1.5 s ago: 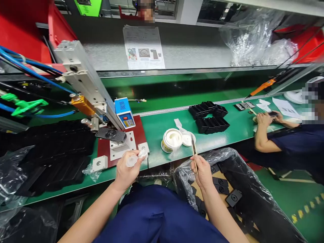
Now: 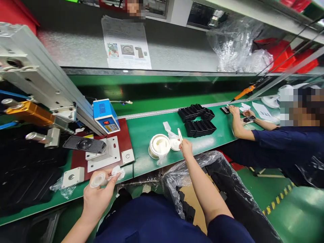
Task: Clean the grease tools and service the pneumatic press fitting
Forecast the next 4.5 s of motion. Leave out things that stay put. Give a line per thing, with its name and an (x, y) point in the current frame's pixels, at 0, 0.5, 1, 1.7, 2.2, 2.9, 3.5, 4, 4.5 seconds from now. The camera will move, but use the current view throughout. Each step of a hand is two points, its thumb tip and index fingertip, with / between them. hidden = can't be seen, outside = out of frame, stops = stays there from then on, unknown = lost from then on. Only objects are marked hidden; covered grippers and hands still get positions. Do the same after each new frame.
thin wooden grease stick: (177, 134) (171, 121) stops
translucent syringe barrel: (99, 180) (82, 177) (88, 175) (98, 172) (100, 172) (89, 189) (104, 177) (111, 162) (96, 167)
crumpled white tissue: (117, 173) (105, 170) (121, 165) (112, 158) (118, 165) (145, 182) hidden hidden hidden
white tissue strip: (167, 128) (167, 128) (167, 128) (167, 128) (167, 128) (167, 128) (167, 128) (172, 117) (123, 155)
left hand: (116, 174)/(108, 179) (104, 168)/(91, 182) unknown

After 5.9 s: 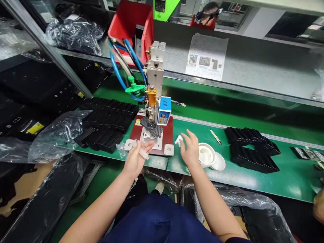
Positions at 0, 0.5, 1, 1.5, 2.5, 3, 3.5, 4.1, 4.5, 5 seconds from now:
translucent syringe barrel: (142, 152) (99, 160) (83, 160) (101, 159) (101, 147) (96, 144) (85, 145) (128, 140) (157, 97) (150, 90)
small crumpled clear plastic bag: (121, 149) (121, 149) (121, 149) (121, 149) (114, 146) (120, 140) stops
left hand: (141, 141)/(144, 147) (94, 152)/(98, 155) (86, 154)/(95, 159) (105, 158)/(108, 156) (108, 145)/(112, 144) (100, 142)/(105, 140) (81, 138)/(96, 136) (123, 153)/(129, 131) (129, 133)/(131, 124) (136, 119)/(137, 113)
right hand: (182, 140)/(180, 134) (144, 160)/(143, 167) (118, 152)/(118, 149) (119, 145)/(120, 144) (109, 147)/(112, 144) (119, 140)/(121, 136) (114, 137)/(119, 132) (122, 146)/(121, 142) (147, 103)/(154, 94) (141, 100)/(147, 99)

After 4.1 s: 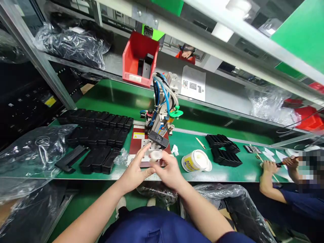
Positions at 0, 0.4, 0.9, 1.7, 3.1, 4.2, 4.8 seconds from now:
translucent syringe barrel: (155, 155) (190, 119) (181, 114) (178, 115) stops
left hand: (154, 168)/(151, 146) (163, 149)/(163, 140) (163, 135)/(162, 130) (168, 128)/(171, 120) (165, 124)/(170, 117) (164, 124)/(170, 115) (163, 124)/(169, 114)
right hand: (152, 162)/(149, 158) (185, 124)/(184, 116) (175, 121)/(176, 119) (178, 120)/(174, 113) (172, 123)/(171, 119) stops

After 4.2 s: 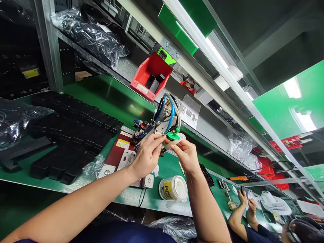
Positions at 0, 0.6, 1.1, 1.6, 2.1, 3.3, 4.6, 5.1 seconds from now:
translucent syringe barrel: (177, 139) (176, 140) (177, 140) (177, 139) (176, 140) (173, 143) stops

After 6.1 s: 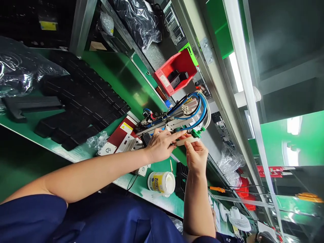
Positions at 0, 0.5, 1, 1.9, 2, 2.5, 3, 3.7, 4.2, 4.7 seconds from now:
translucent syringe barrel: (186, 141) (187, 141) (188, 141) (182, 142) (182, 142) (181, 142) (178, 139) (176, 139) (177, 136) (185, 137)
left hand: (174, 146)/(185, 131) (174, 146)/(185, 131) (174, 147)/(185, 131) (167, 147)/(177, 133) (167, 147)/(177, 133) (166, 147)/(175, 133) (171, 150)/(176, 129) (172, 150)/(177, 131) (173, 149)/(178, 129) (180, 150)/(187, 130)
right hand: (185, 142)/(186, 136) (186, 141)/(187, 135) (182, 140)/(186, 140) (176, 145)/(179, 140) (176, 146)/(178, 139) (176, 147)/(176, 140) (176, 146)/(176, 146) (167, 138)/(165, 140) unknown

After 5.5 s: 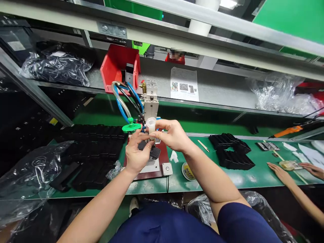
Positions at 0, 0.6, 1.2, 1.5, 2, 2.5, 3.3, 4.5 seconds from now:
left hand: (153, 141)/(140, 124) (152, 141)/(147, 132) (151, 141)/(149, 139) (151, 142)/(147, 138) (154, 139)/(141, 124) (151, 138)/(150, 136) (154, 143)/(146, 130) (151, 139)/(143, 128)
right hand: (149, 132)/(148, 134) (147, 135)/(147, 130) (158, 130)/(158, 129) (154, 136)/(151, 138) (155, 134)/(153, 137) (145, 133)/(146, 126) (144, 134)/(146, 122) (145, 136)/(147, 130)

